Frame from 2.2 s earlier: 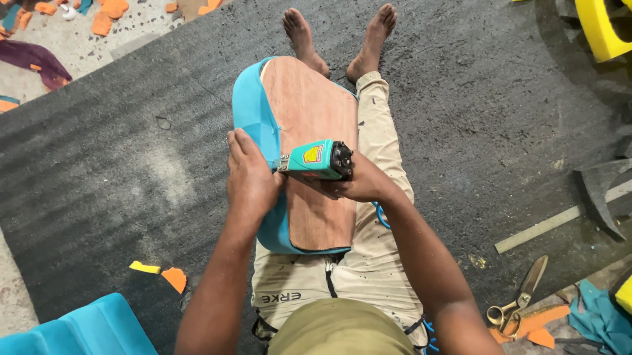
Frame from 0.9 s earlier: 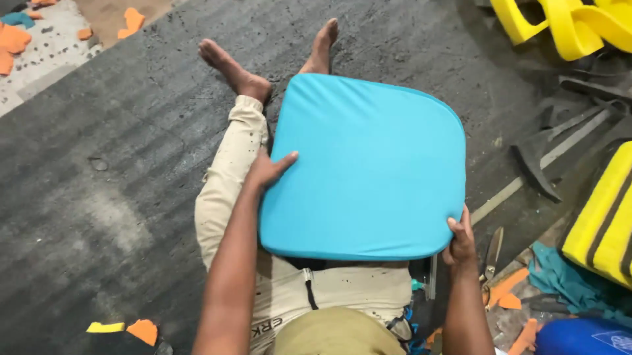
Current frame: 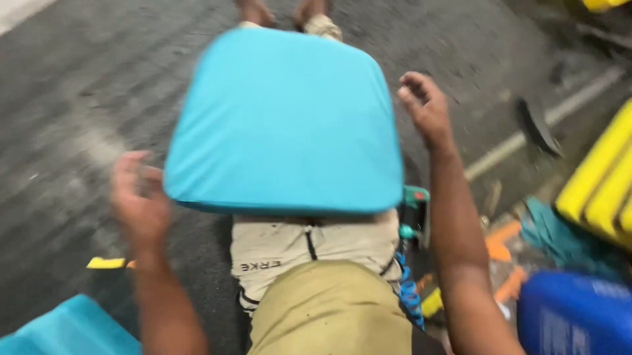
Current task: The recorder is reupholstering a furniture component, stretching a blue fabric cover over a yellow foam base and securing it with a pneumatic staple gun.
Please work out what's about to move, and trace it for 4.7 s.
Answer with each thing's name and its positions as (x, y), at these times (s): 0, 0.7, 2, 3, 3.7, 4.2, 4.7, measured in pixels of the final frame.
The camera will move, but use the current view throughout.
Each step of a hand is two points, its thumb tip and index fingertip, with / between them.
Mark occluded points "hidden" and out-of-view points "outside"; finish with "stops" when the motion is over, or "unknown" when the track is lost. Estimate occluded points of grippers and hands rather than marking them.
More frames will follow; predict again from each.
blue fabric-covered seat cushion with plywood base: (284, 123) (289, 122) (268, 131) (292, 134) (303, 179) (304, 169) (312, 160)
left hand: (163, 177)/(150, 169) (178, 198)/(193, 193) (162, 187)/(178, 192) (216, 124)/(193, 106) (186, 149)/(194, 148) (188, 136)/(205, 152) (200, 142)/(208, 160)
right hand: (398, 94)/(399, 84) (405, 163)/(385, 156) (392, 117)/(386, 131) (378, 110)/(369, 114) (387, 117)/(378, 120) (333, 111)/(348, 69) (185, 147)/(175, 79)

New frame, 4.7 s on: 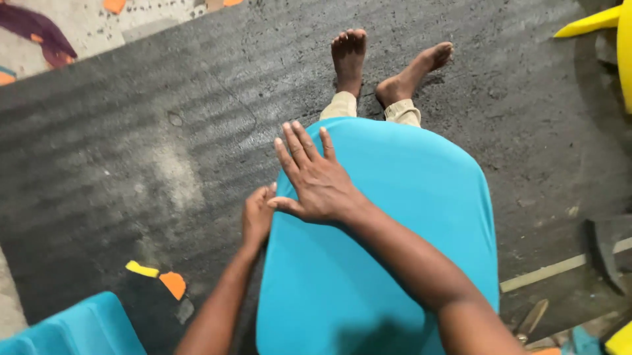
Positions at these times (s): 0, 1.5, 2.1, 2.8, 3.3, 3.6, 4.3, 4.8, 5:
blue fabric-covered seat cushion with plywood base: (380, 242) (360, 234) (359, 211) (360, 209) (375, 208) (386, 207) (382, 193) (394, 203) (462, 202)
left hand: (274, 186)/(274, 203) (255, 220)/(265, 207) (265, 220)/(268, 210) (261, 209)/(271, 205) (253, 253)/(261, 233) (261, 250)/(275, 246) (263, 233)/(262, 229) (419, 229)/(427, 184) (521, 286)/(540, 200)
right hand: (270, 203)/(280, 138) (554, 303)/(536, 297) (478, 249)/(457, 232) (460, 254)/(453, 246) (515, 288)/(486, 277) (527, 281)/(495, 250) (504, 277)/(478, 243) (494, 252)/(473, 222) (489, 245)/(471, 219)

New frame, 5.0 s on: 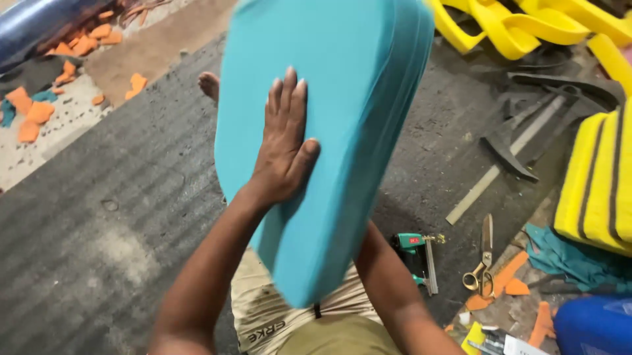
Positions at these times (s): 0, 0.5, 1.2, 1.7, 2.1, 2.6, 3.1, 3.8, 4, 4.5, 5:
blue fabric-covered seat cushion with plywood base: (321, 138) (316, 203) (277, 202) (275, 206) (272, 206) (264, 204) (251, 203) (246, 192) (249, 193) (256, 199) (264, 185)
teal pneumatic staple gun: (416, 256) (416, 256) (416, 256) (416, 256) (416, 256) (416, 256) (416, 256) (423, 212) (335, 162) (281, 160) (399, 211)
left hand: (315, 142)/(302, 89) (282, 176)/(272, 141) (256, 218)/(251, 172) (255, 227)/(243, 174) (231, 224)/(229, 172) (255, 177)/(210, 160) (234, 180)/(185, 162) (239, 173)/(180, 154) (243, 176)/(184, 156) (250, 181)/(189, 156) (235, 196)/(227, 172)
right hand: (385, 175)/(364, 162) (338, 182)/(319, 176) (292, 166)/(303, 163) (293, 170)/(298, 156) (304, 159)/(301, 171) (273, 167)/(277, 182) (284, 187)/(286, 191) (411, 217)/(418, 210) (332, 184)/(331, 170) (297, 182)/(288, 167) (388, 212)/(401, 201)

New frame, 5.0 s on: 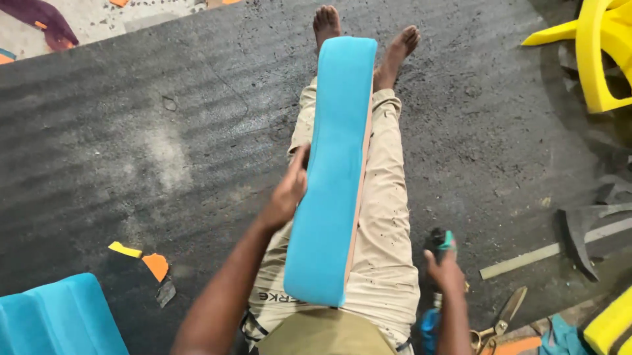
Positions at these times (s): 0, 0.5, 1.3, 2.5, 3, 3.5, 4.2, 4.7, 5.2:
blue fabric-covered seat cushion with plywood base: (333, 173) (333, 160) (311, 146) (310, 154) (310, 149) (320, 141) (334, 136) (329, 142) (332, 141)
teal pneumatic staple gun: (441, 248) (422, 252) (422, 252) (449, 221) (345, 194) (452, 214) (391, 243) stops
left hand: (303, 173)/(301, 142) (290, 197)/(301, 157) (295, 193)/(268, 152) (302, 193)/(258, 151) (301, 197)/(260, 153) (299, 194)/(272, 144) (262, 203)/(301, 157) (262, 208)/(298, 158) (272, 212)/(298, 161)
right hand: (428, 244)/(446, 238) (343, 223)/(347, 236) (328, 198)/(330, 212) (428, 226)/(429, 227) (344, 222)/(337, 198) (430, 225)/(442, 224) (334, 245)/(347, 254) (337, 255)/(341, 257) (342, 243)/(342, 239)

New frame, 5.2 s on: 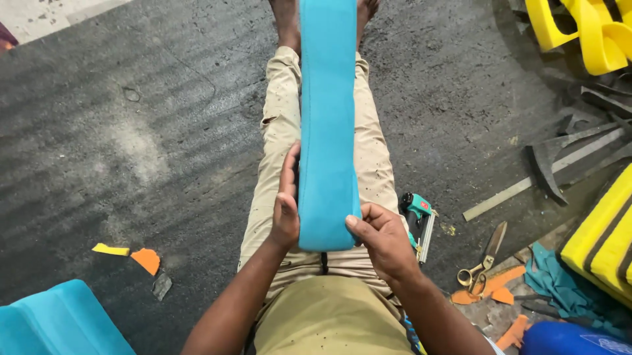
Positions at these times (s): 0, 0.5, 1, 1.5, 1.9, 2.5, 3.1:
blue fabric-covered seat cushion with plywood base: (329, 118) (305, 114) (305, 112) (308, 117) (311, 115) (308, 116) (324, 159)
teal pneumatic staple gun: (418, 220) (418, 220) (418, 220) (440, 207) (437, 173) (443, 171) hidden
left hand: (281, 200)/(295, 144) (302, 204)/(258, 166) (311, 205)/(260, 171) (314, 208)/(267, 165) (317, 211)/(273, 165) (318, 209)/(272, 163) (296, 91)/(276, 63)
right hand: (351, 220)/(350, 217) (323, 210)/(332, 224) (392, 189)/(388, 191) (425, 206)/(434, 208) (399, 220)/(398, 191) (420, 205)/(423, 194) (352, 93)/(352, 101)

